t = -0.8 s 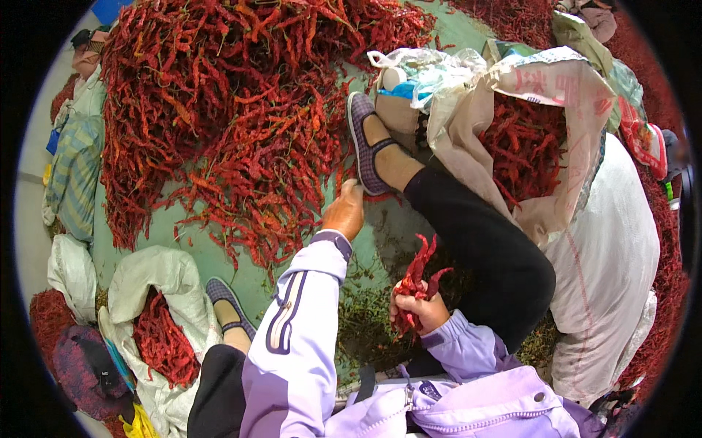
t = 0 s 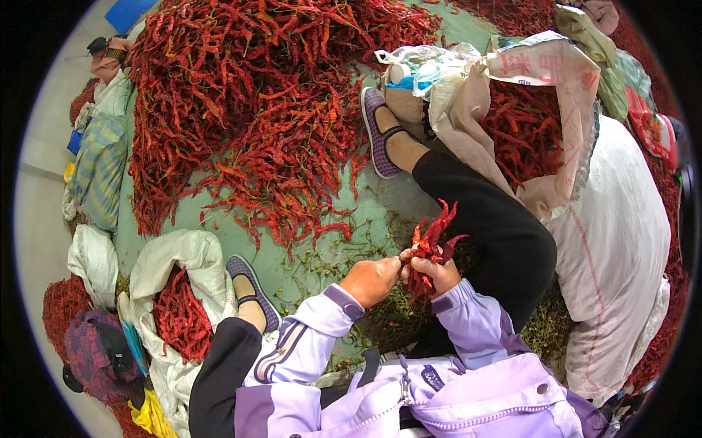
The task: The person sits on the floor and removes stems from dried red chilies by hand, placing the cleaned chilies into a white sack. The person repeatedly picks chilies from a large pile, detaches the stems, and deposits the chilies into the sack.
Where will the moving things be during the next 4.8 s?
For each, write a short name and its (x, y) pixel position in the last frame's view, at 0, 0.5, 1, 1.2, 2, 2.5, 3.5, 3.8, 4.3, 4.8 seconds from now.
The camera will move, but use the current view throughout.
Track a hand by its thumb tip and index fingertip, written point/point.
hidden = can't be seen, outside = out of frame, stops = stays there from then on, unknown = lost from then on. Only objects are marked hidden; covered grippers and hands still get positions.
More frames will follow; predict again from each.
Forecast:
bunch of dried red chilies: (428, 254) (432, 257) (423, 259) (437, 249) (321, 252) (360, 185) hidden hidden hidden hidden
curved dried red chili: (333, 228) (333, 228) (331, 214) (356, 222) hidden hidden hidden hidden hidden hidden
white woven sack of chilies: (181, 318) (181, 318) (181, 318) (181, 318) (181, 318) (181, 318) (200, 334) (189, 321) (188, 324) (204, 312)
left hand: (397, 272)/(397, 265) (346, 237)/(349, 235) (347, 230)/(349, 224) (350, 202)/(350, 198) (233, 313)/(242, 305) (162, 331)/(143, 329) (158, 398)/(154, 396) (230, 319)/(213, 300) (213, 317)/(209, 303) (142, 316)/(131, 306)
right hand: (414, 260)/(411, 255) (425, 259)/(416, 256) (413, 270)/(407, 248) (421, 260)/(412, 241) (316, 268)/(308, 244) (347, 181)/(345, 171) (215, 279)/(213, 266) (225, 278)/(223, 260) (220, 239)/(213, 231) (223, 221)/(233, 199)

